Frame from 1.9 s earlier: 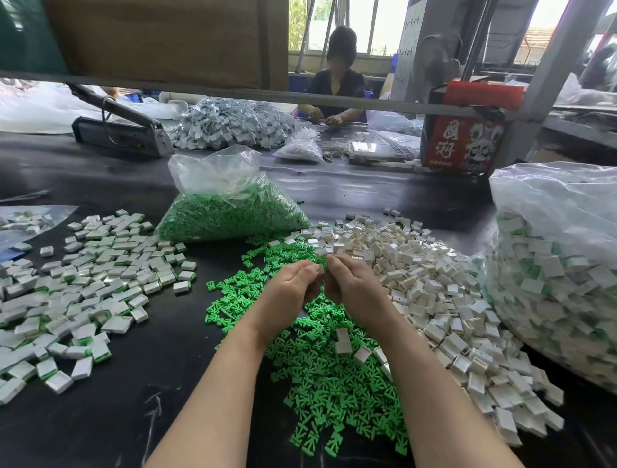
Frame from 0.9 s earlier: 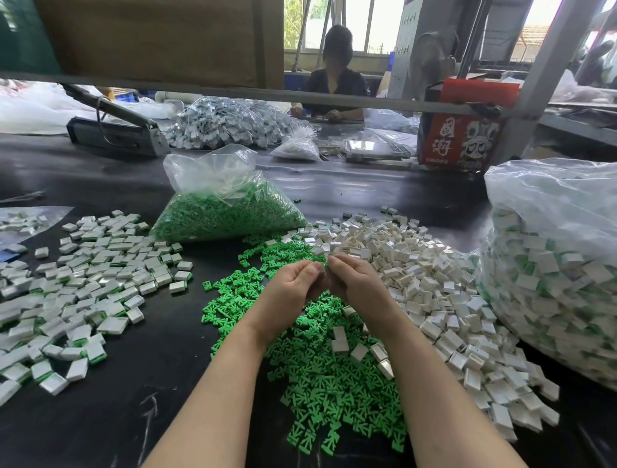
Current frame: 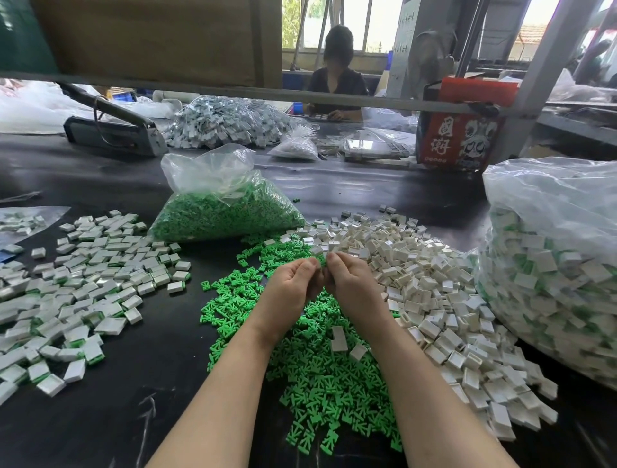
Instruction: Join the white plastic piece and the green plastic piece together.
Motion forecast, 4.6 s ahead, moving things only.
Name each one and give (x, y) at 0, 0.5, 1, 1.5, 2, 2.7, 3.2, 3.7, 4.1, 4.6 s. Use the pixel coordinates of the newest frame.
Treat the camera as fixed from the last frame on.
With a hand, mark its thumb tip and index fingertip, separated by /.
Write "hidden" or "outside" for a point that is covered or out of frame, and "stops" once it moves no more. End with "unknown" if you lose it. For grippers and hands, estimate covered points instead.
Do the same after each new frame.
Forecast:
left hand: (314, 259)/(321, 279) (319, 270)/(339, 279) (319, 269)/(337, 283) (319, 270)/(344, 286) (316, 268)/(315, 268) (318, 259)/(326, 273) (314, 257)/(312, 288) (323, 261)/(314, 280) (319, 265)/(326, 272) (318, 268)/(320, 281)
right hand: (327, 254)/(327, 279) (329, 261)/(327, 287) (324, 258)/(320, 287) (328, 257)/(325, 285) (336, 245)/(326, 266) (330, 252)/(334, 275) (325, 253)/(331, 276) (331, 253)/(339, 277) (329, 255)/(338, 280) (324, 258)/(333, 285)

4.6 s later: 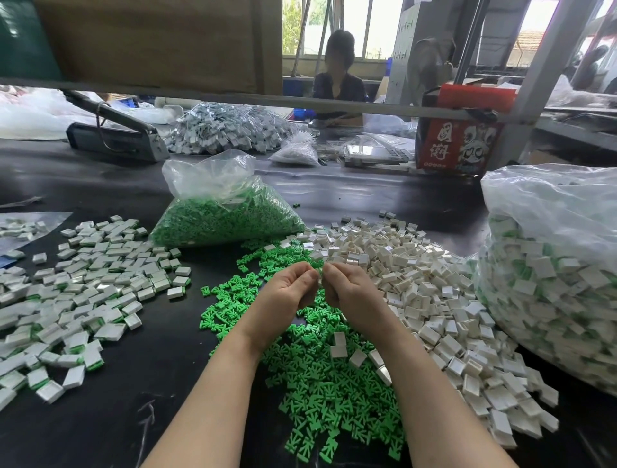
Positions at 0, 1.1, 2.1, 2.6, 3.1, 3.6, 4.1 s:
left hand: (318, 273)/(319, 287) (316, 283)/(313, 298) (315, 279)/(313, 294) (315, 281)/(318, 293) (316, 285)/(314, 299) (315, 279)/(319, 293) (314, 282)/(320, 294)
right hand: (323, 264)/(333, 291) (318, 278)/(330, 301) (318, 274)/(329, 294) (316, 275)/(324, 296) (315, 279)/(325, 299) (314, 274)/(321, 295) (314, 277)/(321, 301)

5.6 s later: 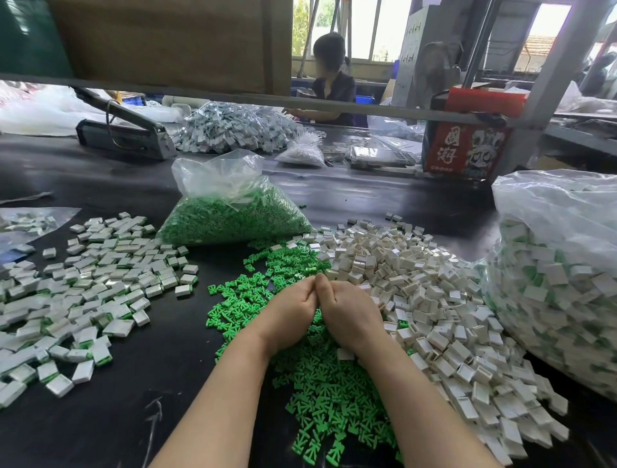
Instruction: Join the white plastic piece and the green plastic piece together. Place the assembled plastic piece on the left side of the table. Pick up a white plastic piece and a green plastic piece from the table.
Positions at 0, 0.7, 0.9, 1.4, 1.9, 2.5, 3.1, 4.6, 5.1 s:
white plastic piece: hidden (326, 274) (328, 263) hidden hidden hidden (199, 280) (193, 286) (193, 286)
white plastic piece: hidden hidden hidden hidden hidden hidden hidden (330, 271) (318, 263)
left hand: (324, 283)/(337, 291) (323, 271)/(329, 285) (323, 264)/(328, 260) (322, 269)/(331, 271) (326, 268)/(338, 269) (320, 262)/(328, 267) (199, 279)/(193, 280) (332, 275)/(333, 263) (314, 271)/(315, 257)
right hand: (316, 270)/(318, 307) (342, 257)/(330, 288) (342, 249)/(317, 286) (321, 261)/(296, 272) (313, 268)/(307, 283) (328, 258)/(314, 283) (346, 270)/(347, 280) (327, 260)/(335, 261) (314, 299)/(314, 299)

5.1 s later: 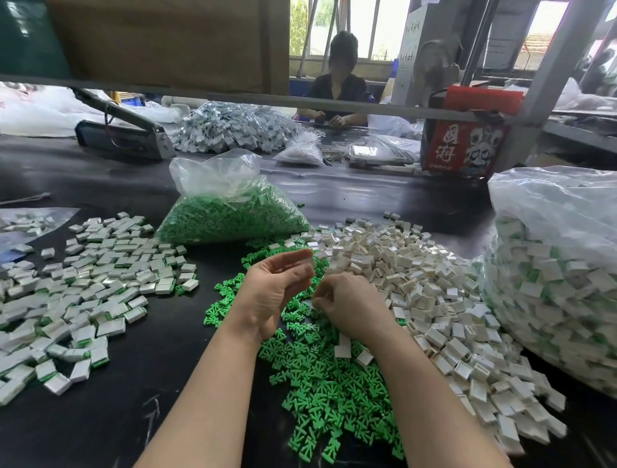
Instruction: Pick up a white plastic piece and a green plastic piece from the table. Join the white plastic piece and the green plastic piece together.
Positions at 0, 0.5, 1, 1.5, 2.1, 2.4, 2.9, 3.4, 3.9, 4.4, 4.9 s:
white plastic piece: (315, 261) (303, 253) (310, 255) (302, 257) (314, 259) (316, 261) (319, 277) (321, 280) (322, 283) hidden hidden
green plastic clip: hidden (323, 256) (327, 254) (323, 256) (320, 261) (321, 262) (320, 270) (323, 274) (324, 279) (328, 273) (321, 272)
left hand: (311, 269)/(312, 255) (293, 248)/(307, 253) (303, 254)/(309, 255) (302, 257)/(305, 246) (310, 263)/(306, 255) (314, 266)/(309, 259) (319, 277)/(323, 294) (322, 275)/(318, 304) (323, 284)/(327, 303) (319, 277)/(315, 298) (317, 278)/(321, 295)
right hand: (312, 297)/(312, 297) (328, 260)/(326, 257) (332, 256)/(327, 248) (327, 261)/(325, 253) (323, 260)/(324, 256) (322, 260)/(324, 257) (321, 270)/(322, 266) (323, 274)/(323, 270) (326, 283)/(325, 279) (331, 272)/(328, 270) (323, 273)/(323, 270)

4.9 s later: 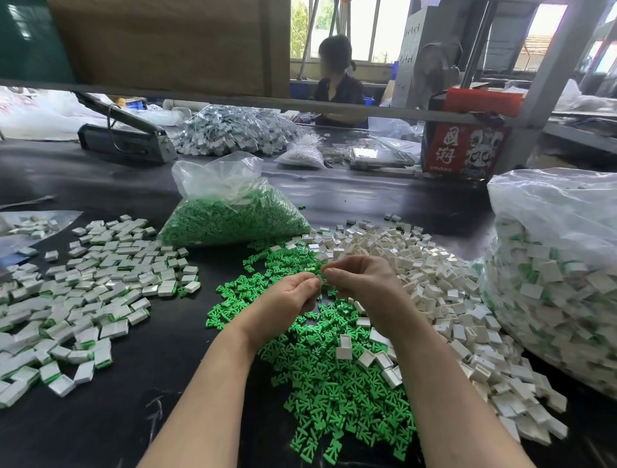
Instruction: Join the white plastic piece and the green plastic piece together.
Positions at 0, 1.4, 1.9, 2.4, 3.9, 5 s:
green plastic clip: (322, 274) hidden hidden (322, 285) (318, 287) hidden
left hand: (318, 280)/(322, 297) (319, 283)/(333, 297) (316, 288)/(319, 305) (319, 285)/(326, 303) (318, 291)/(304, 310) (327, 285)/(339, 303)
right hand: (324, 275)/(324, 272) (316, 271)/(315, 303) (320, 278)/(326, 310) (324, 280)/(331, 303) (320, 283)/(335, 305) (321, 274)/(319, 310)

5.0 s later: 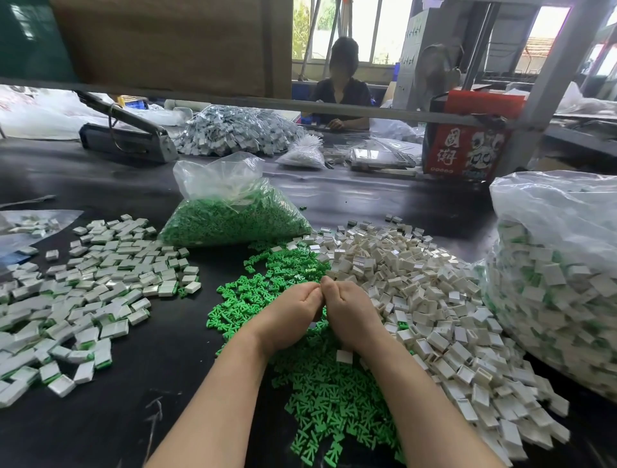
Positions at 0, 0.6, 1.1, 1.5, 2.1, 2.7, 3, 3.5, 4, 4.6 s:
green plastic clip: hidden hidden hidden (323, 280) (362, 263) (321, 272) (317, 275) hidden hidden hidden
left hand: (328, 286)/(340, 304) (325, 286)/(334, 302) (325, 281)/(335, 295) (323, 286)/(310, 305) (312, 283)/(299, 302) (321, 284)/(310, 305) (319, 284)/(308, 304) (319, 283)/(325, 300) (320, 284)/(332, 296) (324, 285)/(337, 294)
right hand: (322, 275)/(320, 311) (326, 272)/(326, 303) (327, 268)/(330, 294) (324, 272)/(335, 297) (364, 256)/(371, 282) (323, 269)/(336, 295) (318, 269)/(328, 298) (315, 272)/(312, 295) (315, 271)/(318, 304) (327, 276)/(328, 308)

